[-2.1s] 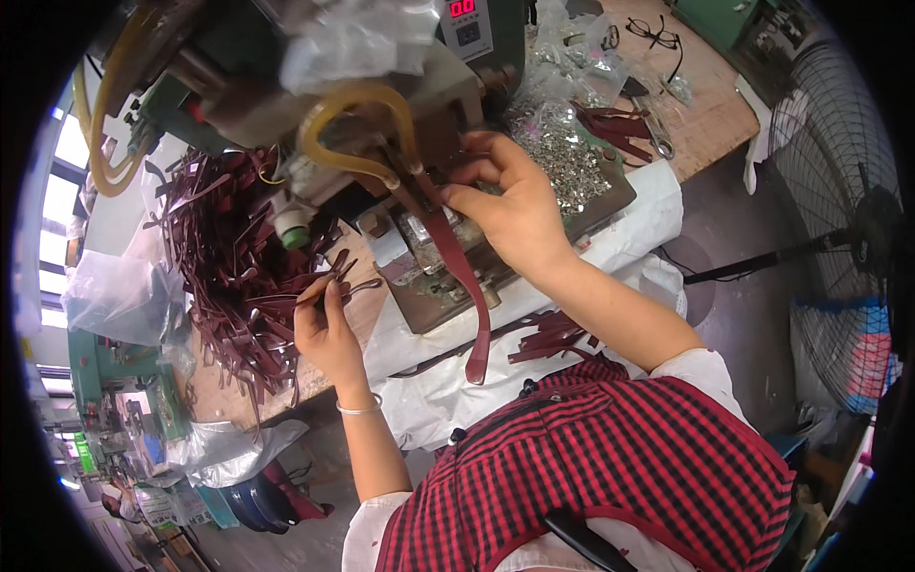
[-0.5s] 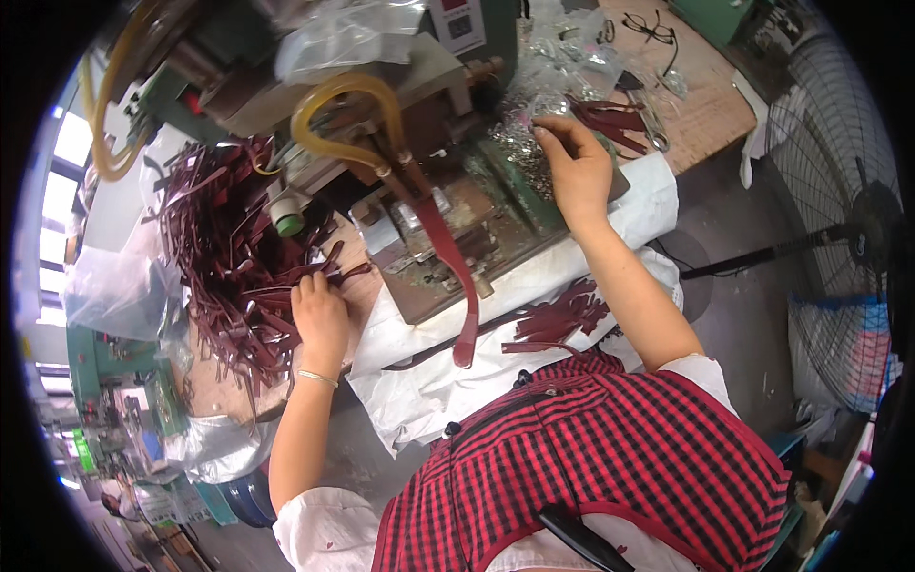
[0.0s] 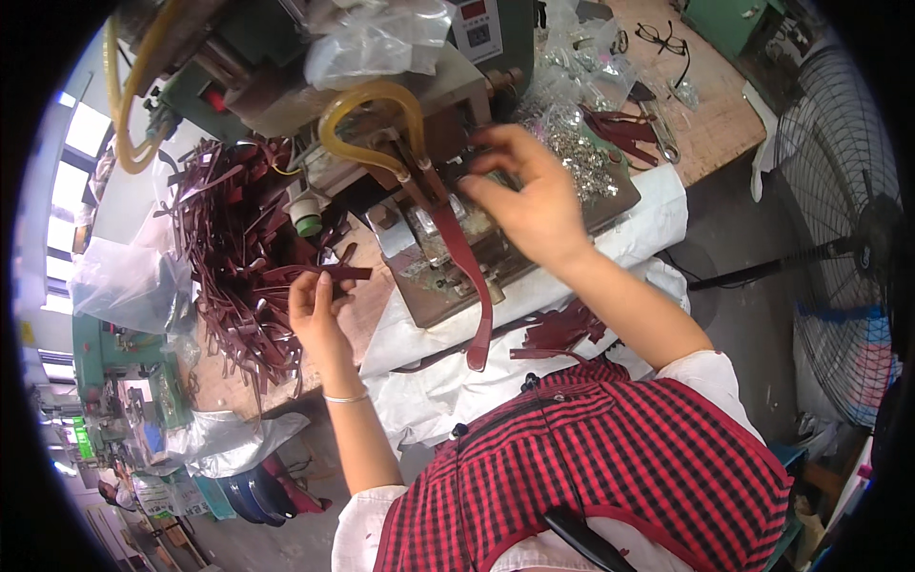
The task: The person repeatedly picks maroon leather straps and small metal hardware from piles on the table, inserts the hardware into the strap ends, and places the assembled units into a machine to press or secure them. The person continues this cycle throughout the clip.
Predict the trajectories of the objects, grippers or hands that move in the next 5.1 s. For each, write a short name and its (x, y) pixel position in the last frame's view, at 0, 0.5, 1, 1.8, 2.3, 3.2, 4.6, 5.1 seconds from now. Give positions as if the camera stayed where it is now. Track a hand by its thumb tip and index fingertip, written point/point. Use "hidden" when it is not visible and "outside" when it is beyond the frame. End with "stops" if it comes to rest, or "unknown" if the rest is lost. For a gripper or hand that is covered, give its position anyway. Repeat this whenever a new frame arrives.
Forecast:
maroon leather strap: (312, 273) (352, 269) (475, 277) (475, 271) (475, 271) hidden hidden hidden
maroon leather strap: hidden hidden hidden hidden (319, 274) (484, 277) (488, 278) hidden
left hand: (321, 279)/(320, 277) (332, 300)/(332, 276) (489, 263)/(483, 263) (276, 293)/(279, 280) (311, 273)/(322, 265) (489, 262)/(484, 261) (305, 268)/(302, 251) (282, 282)/(287, 272)
right hand: (472, 188)/(476, 149) (454, 209)/(457, 155) (548, 170)/(546, 157) (587, 169)/(585, 159) (468, 190)/(466, 164) (561, 177)/(564, 161) (557, 155)/(550, 143) (445, 196)/(446, 141)

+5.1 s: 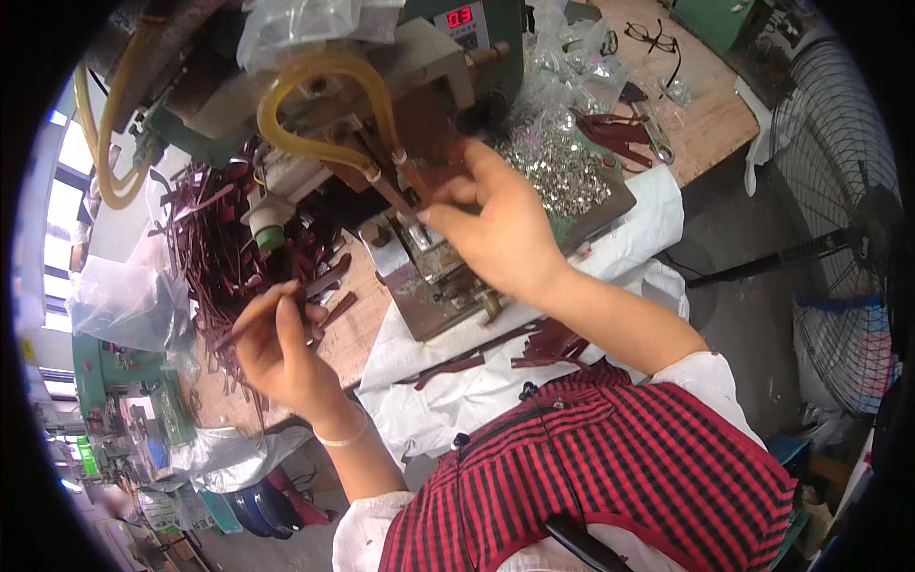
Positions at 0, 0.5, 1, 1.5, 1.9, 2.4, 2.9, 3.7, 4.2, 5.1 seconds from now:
maroon leather strap: (287, 300) (266, 246) (466, 287) (468, 289) (468, 289) (468, 289) (480, 292) hidden hidden hidden
maroon leather strap: hidden hidden hidden hidden hidden (304, 283) (294, 329) (477, 276) (499, 269) (484, 282)
left hand: (277, 304)/(281, 293) (242, 264)/(253, 249) (479, 294)/(481, 290) (426, 354)/(418, 349) (313, 291)/(313, 288) (302, 279)/(293, 274) (296, 330)/(296, 317) (473, 298)/(474, 287) (297, 291)/(294, 276) (308, 279)/(328, 287)
right hand: (435, 212)/(434, 155) (443, 212)/(422, 164) (550, 177)/(552, 159) (593, 160)/(588, 154) (543, 146)/(541, 136) (515, 195)/(506, 175) (434, 218)/(435, 172) (531, 173)/(532, 163) (552, 146)/(548, 137) (440, 208)/(441, 171)

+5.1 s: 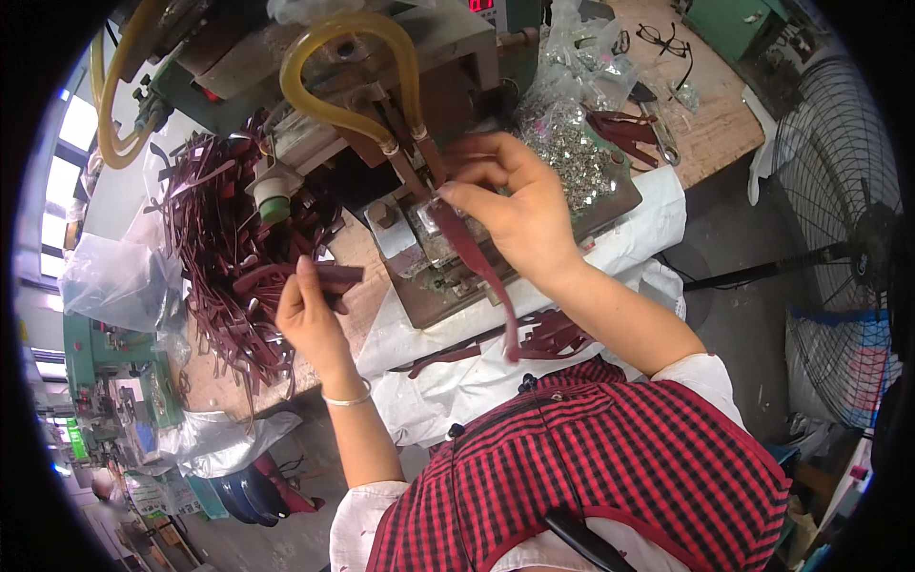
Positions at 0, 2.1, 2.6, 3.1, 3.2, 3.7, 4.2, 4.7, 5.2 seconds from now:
maroon leather strap: (297, 273) (469, 279) hidden hidden hidden hidden hidden hidden hidden
maroon leather strap: hidden (333, 299) (410, 308) (470, 276) (471, 280) (479, 276) (479, 276) (485, 273) hidden
maroon leather strap: hidden hidden hidden hidden hidden hidden (313, 284) (301, 290) (475, 279)
left hand: (304, 263)/(324, 271) (312, 274)/(333, 276) (414, 301)/(410, 291) (486, 260)/(483, 256) (480, 272)/(480, 258) (316, 243)/(299, 258) (332, 281)/(330, 281) (295, 283)/(299, 272) (491, 270)/(486, 268)
right hand: (447, 192)/(449, 155) (457, 186)/(456, 163) (459, 214)/(448, 161) (536, 186)/(534, 166) (533, 173)/(530, 155) (536, 154)/(534, 142) (556, 193)/(546, 177) (440, 196)/(443, 153) (555, 178)/(557, 161)

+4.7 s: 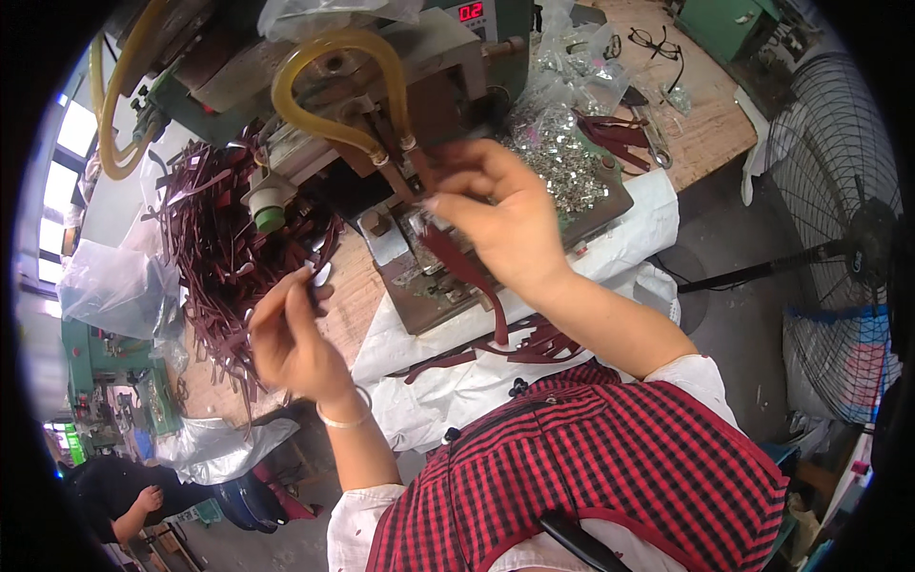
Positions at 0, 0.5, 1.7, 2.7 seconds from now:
maroon leather strap: (297, 296) (469, 284) (479, 282) hidden
maroon leather strap: hidden hidden (312, 282) (331, 279)
left hand: (290, 290)/(294, 279) (483, 276)/(477, 274) (306, 283)/(303, 270) (303, 290)/(316, 228)
right hand: (432, 203)/(434, 161) (547, 183)/(550, 167) (593, 193)/(588, 182) (450, 225)/(439, 165)

